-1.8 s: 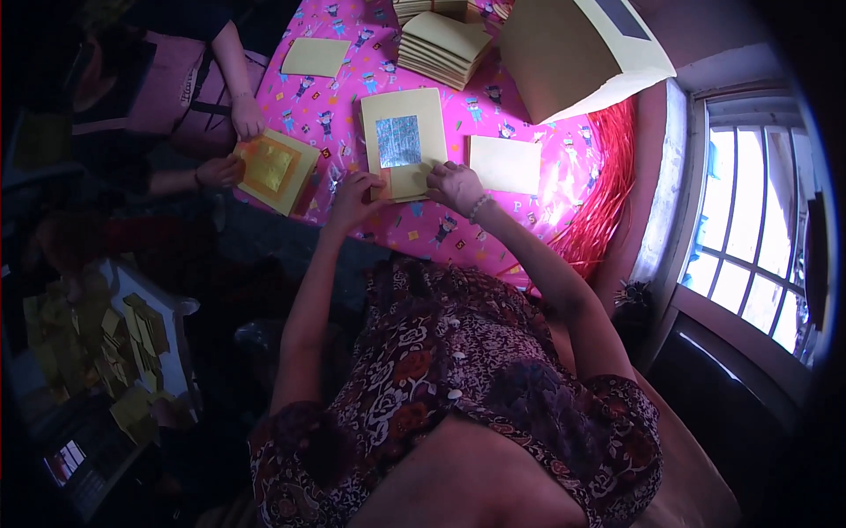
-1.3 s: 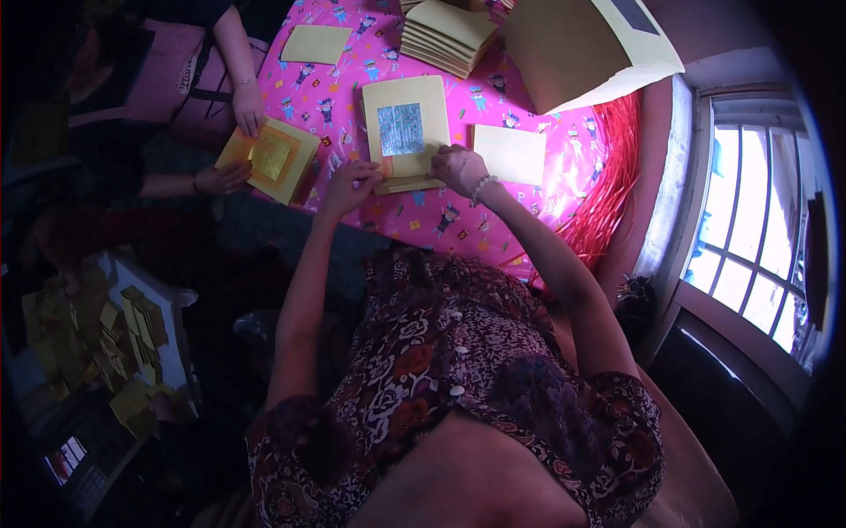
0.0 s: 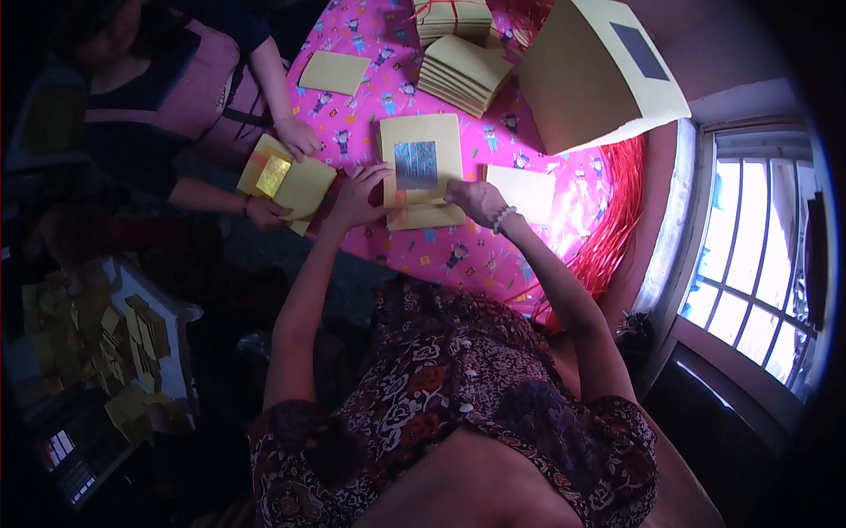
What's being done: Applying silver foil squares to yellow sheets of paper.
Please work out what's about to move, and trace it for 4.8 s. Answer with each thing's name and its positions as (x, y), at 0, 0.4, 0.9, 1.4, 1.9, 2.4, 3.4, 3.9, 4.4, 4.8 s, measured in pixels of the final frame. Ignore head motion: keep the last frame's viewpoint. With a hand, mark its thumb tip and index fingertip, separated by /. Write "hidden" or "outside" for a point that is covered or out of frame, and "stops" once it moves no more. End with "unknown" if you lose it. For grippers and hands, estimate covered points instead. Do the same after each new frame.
yellow paper sheets with silver foil: (420, 161) (421, 158) (418, 150) (420, 151) (418, 152) (419, 143) (419, 146) (417, 146) (417, 142) (414, 137)
left hand: (394, 205)/(391, 173) (394, 169)/(390, 165) (396, 171)/(379, 154) (394, 170)/(379, 156) (396, 170)/(375, 159) (416, 165)/(406, 154) (410, 174)/(399, 166) (398, 176)/(390, 172) (379, 162)/(371, 165) (381, 150)/(381, 152)
right hand: (448, 197)/(455, 195) (451, 183)/(454, 164) (448, 159)/(464, 164) (448, 159)/(464, 163) (446, 157)/(462, 164) (446, 153)/(461, 158) (435, 172)/(444, 169) (425, 172)/(440, 165) (429, 175)/(436, 158) (426, 165)/(434, 149)

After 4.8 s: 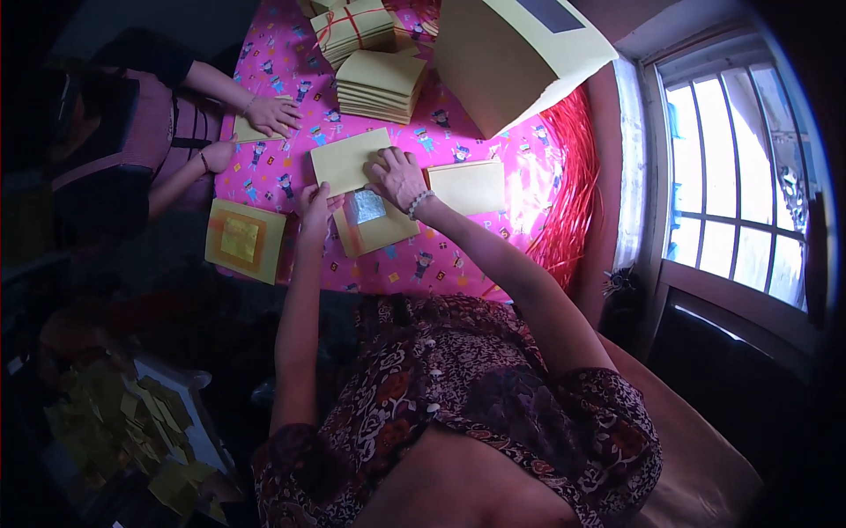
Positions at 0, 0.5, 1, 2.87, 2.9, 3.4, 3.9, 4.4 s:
yellow paper sheets with silver foil: (352, 161) (452, 180) (464, 185) stops
left hand: (325, 181)/(327, 183) (419, 200)/(410, 197) (436, 206)/(425, 205) (340, 219)/(353, 210) (340, 219)/(353, 210) (343, 214)/(353, 207) (342, 214)/(354, 207) (324, 225)/(336, 208)
right hand: (370, 185)/(373, 167) (489, 187)/(490, 182) (497, 188)/(501, 184) (406, 226)/(412, 221) (406, 225)/(412, 221) (404, 221)/(413, 218) (404, 222)/(412, 217) (401, 197)/(408, 194)

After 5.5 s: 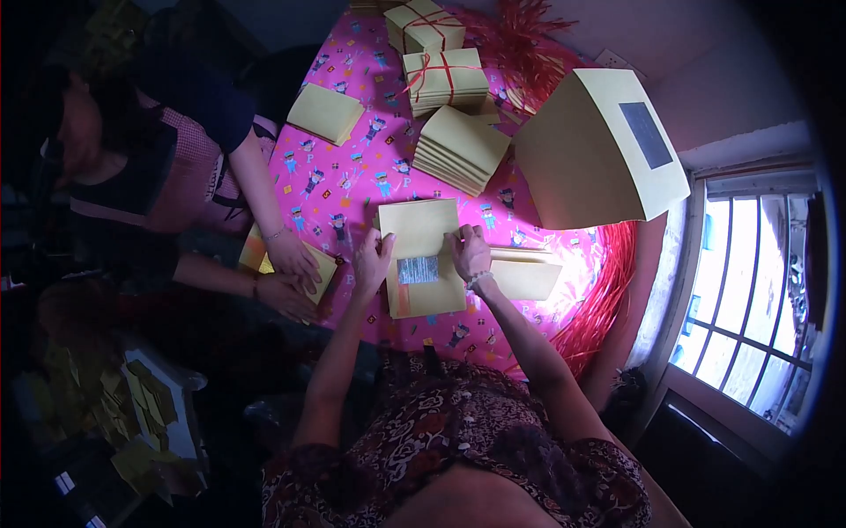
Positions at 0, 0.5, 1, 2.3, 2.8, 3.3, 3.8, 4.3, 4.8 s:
yellow paper sheets with silver foil: (418, 228) (418, 229) (417, 226) (417, 225) (419, 224) (425, 228) (511, 273) (506, 263) (510, 266)
left hand: (393, 236)/(380, 244) (393, 233)/(379, 241) (401, 229)/(392, 226) (408, 254)/(400, 251) (387, 239)/(376, 239) (382, 242)/(377, 234) (478, 279)/(473, 270) (474, 271)/(465, 259) (478, 267)/(473, 244)
right hand: (450, 238)/(462, 236) (450, 235)/(461, 233) (447, 232)/(458, 229) (429, 252)/(435, 247) (427, 253)/(430, 240) (451, 247)/(483, 219) (529, 286)/(534, 285) (525, 273)/(535, 272) (528, 274)/(547, 266)

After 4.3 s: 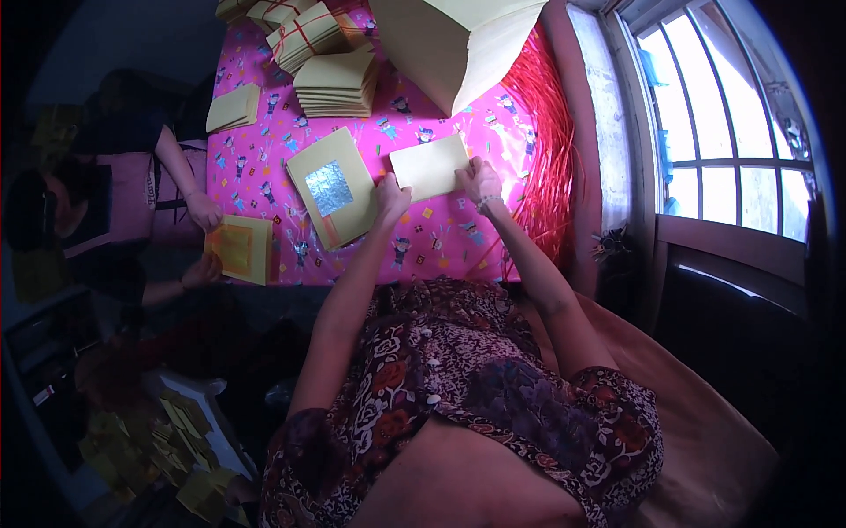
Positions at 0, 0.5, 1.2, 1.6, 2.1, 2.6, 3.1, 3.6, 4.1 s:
yellow paper sheets with silver foil: (332, 187) (332, 187) (332, 187) (337, 188) (330, 185) (331, 182) (331, 185) (329, 181) (328, 164)
left hand: (409, 188)/(398, 181) (407, 181)/(392, 161) (321, 241)/(315, 236) (325, 242)/(321, 232) (321, 233)/(317, 221) (323, 223)/(321, 217) (326, 233)/(321, 218) (322, 211)/(318, 200) (314, 189)/(308, 186)
right hand: (458, 171)/(472, 168) (464, 172)/(483, 158) (370, 229)/(364, 208) (375, 228)/(369, 213) (368, 214)/(375, 208) (367, 207)/(375, 204) (366, 207)/(372, 203) (366, 200)/(373, 199) (363, 164)/(373, 159)

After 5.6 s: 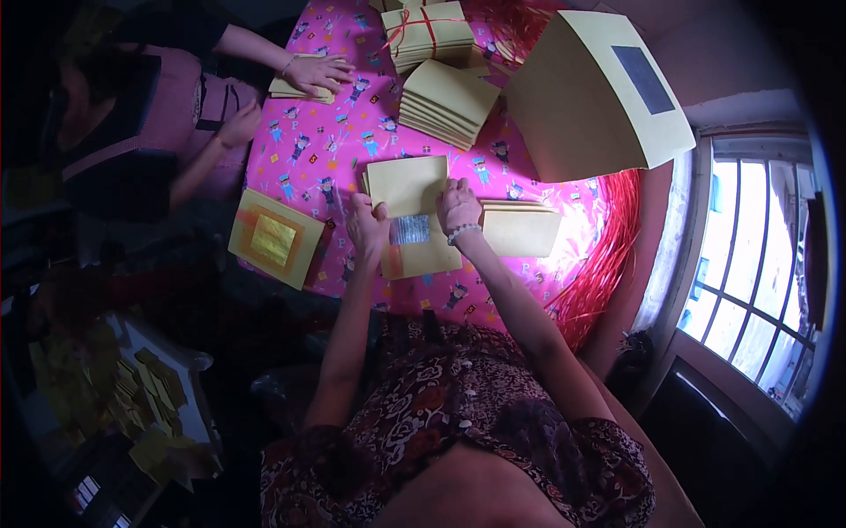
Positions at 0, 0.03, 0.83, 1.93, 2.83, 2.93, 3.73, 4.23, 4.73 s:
yellow paper sheets with silver foil: (407, 186) (408, 186) (409, 185) (409, 181) (508, 213) (507, 220) (509, 221) (506, 221) (524, 236)
left hand: (382, 205)/(369, 203) (383, 205)/(370, 203) (405, 211)/(391, 199) (378, 196)/(367, 199) (474, 224)/(471, 210) (474, 223)/(468, 210) (476, 230)/(467, 216) (476, 230)/(463, 211) (436, 240)/(439, 209)
right hand: (442, 195)/(452, 189) (442, 195)/(452, 189) (423, 206)/(429, 198) (427, 210)/(427, 199) (544, 207)/(524, 209) (548, 208)/(525, 209) (533, 225)/(544, 215) (529, 225)/(542, 216) (552, 222)/(562, 209)

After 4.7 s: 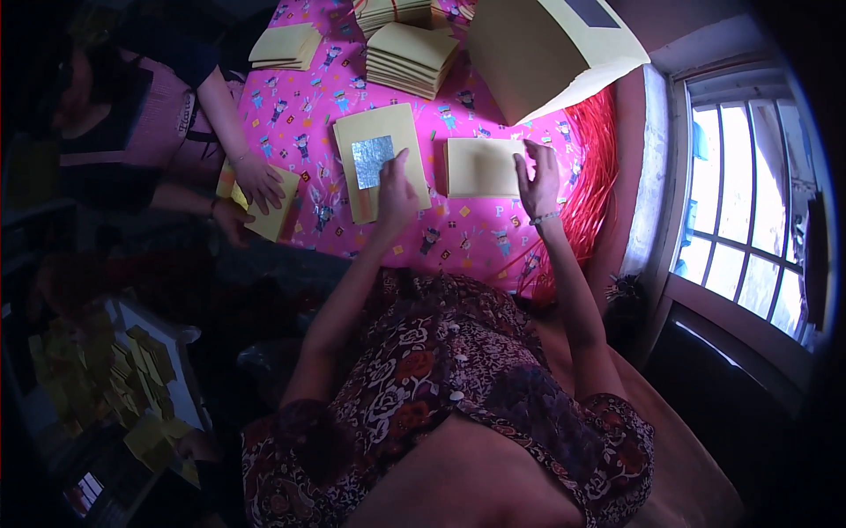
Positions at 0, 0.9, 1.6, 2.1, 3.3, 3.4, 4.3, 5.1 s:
yellow paper sheets with silver foil: (375, 161) (383, 161) (383, 159) (380, 157) (368, 126) (367, 126) (373, 138) (377, 136)
left hand: (405, 183)/(404, 150) (364, 223)/(353, 197) (363, 215)/(358, 192) (362, 205)/(360, 200) (328, 132)/(325, 119) (329, 135)/(326, 122) (348, 141)/(330, 125) (357, 153)/(351, 142)
right hand: (519, 157)/(528, 143) (421, 200)/(422, 190) (420, 208)/(418, 189) (420, 203)/(422, 189) (402, 112)/(407, 105) (401, 114)/(407, 109) (407, 133)/(410, 121) (406, 143)/(411, 127)

